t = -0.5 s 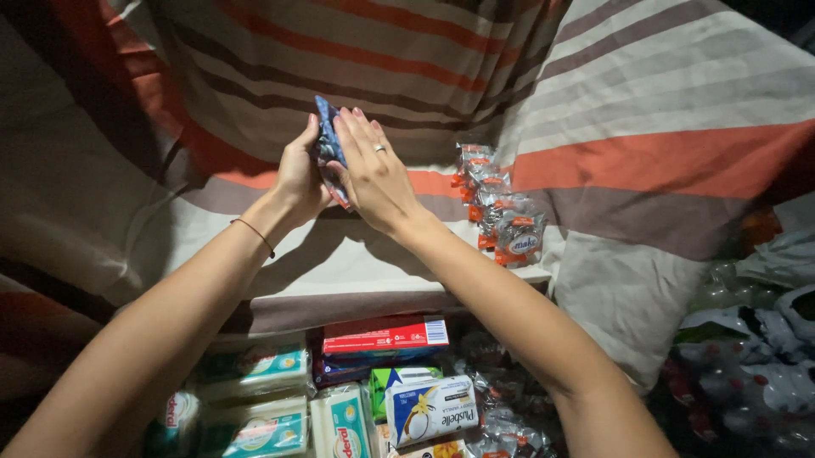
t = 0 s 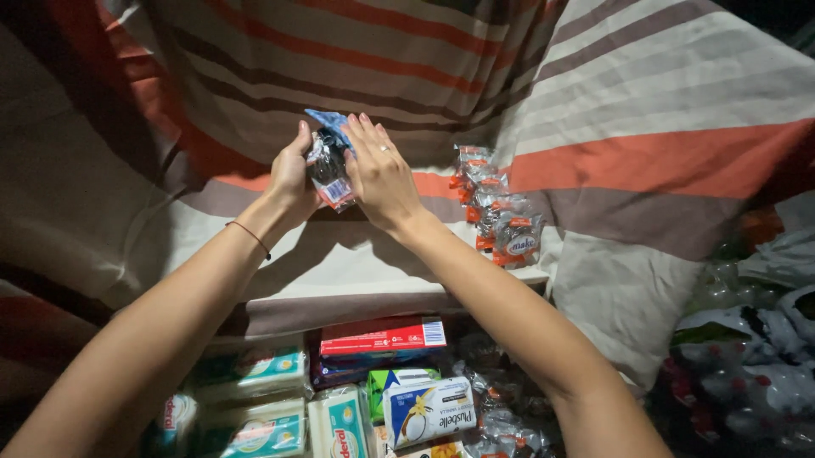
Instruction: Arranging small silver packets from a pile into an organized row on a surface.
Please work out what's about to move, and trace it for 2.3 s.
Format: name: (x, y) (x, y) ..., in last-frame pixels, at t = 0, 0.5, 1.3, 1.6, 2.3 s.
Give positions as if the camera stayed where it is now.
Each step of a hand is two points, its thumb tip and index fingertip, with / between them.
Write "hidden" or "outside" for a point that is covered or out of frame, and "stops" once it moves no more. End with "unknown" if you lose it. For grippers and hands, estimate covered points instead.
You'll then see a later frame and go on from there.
silver scourer packet: (330, 168) (312, 146) (334, 127) (333, 124) (307, 122)
blue cloth: (331, 125) (339, 117) (368, 120) (378, 125) (339, 133)
left hand: (298, 125)/(331, 137) (257, 112)/(302, 103) (358, 142)/(331, 102) (351, 131)/(335, 112) (320, 110)/(324, 121)
right hand: (345, 154)/(342, 125) (355, 149)/(348, 114) (377, 140)/(365, 145) (362, 136)/(381, 150) (348, 157)/(329, 151)

